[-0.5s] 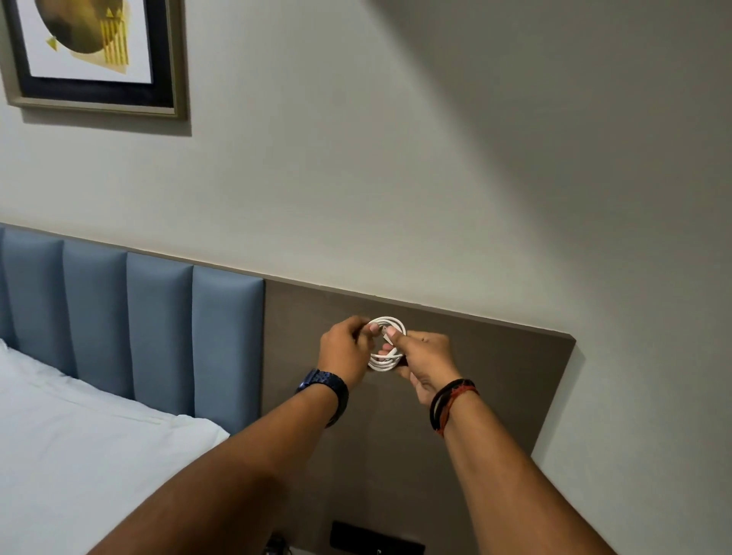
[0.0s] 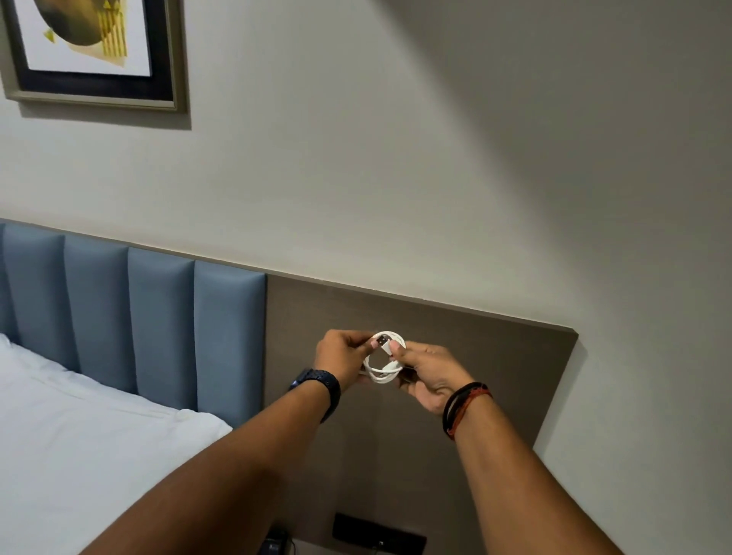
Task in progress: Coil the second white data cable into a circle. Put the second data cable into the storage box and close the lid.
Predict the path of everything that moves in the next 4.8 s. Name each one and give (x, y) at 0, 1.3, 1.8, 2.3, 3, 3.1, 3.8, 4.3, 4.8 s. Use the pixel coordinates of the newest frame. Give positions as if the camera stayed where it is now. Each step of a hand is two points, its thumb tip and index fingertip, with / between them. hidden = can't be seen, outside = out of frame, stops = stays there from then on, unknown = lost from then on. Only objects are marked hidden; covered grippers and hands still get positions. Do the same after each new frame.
coiled white data cable: (384, 357) outside outside outside outside outside outside outside outside
left hand: (378, 341)/(383, 336) outside outside outside outside outside outside outside outside
right hand: (387, 347)/(382, 347) outside outside outside outside outside outside outside outside

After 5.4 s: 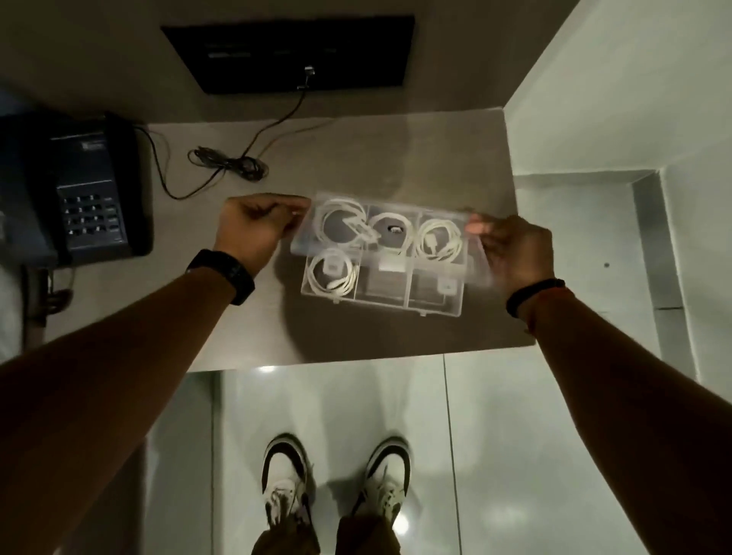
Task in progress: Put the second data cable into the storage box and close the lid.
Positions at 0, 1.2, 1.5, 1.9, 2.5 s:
coiled white data cable: (332, 275) (332, 275) (332, 275) (332, 275) (364, 246)
clear plastic storage box with hinged lid: (387, 255) (390, 255) (391, 255) (391, 254) (414, 226)
left hand: (289, 215)/(304, 201) (330, 311)/(330, 279) (335, 309)/(330, 286) (335, 308)/(334, 281) (359, 265)/(361, 240)
right hand: (478, 231)/(468, 228) (418, 322)/(434, 283) (422, 318)/(431, 286) (432, 311)/(434, 280) (449, 285)/(458, 252)

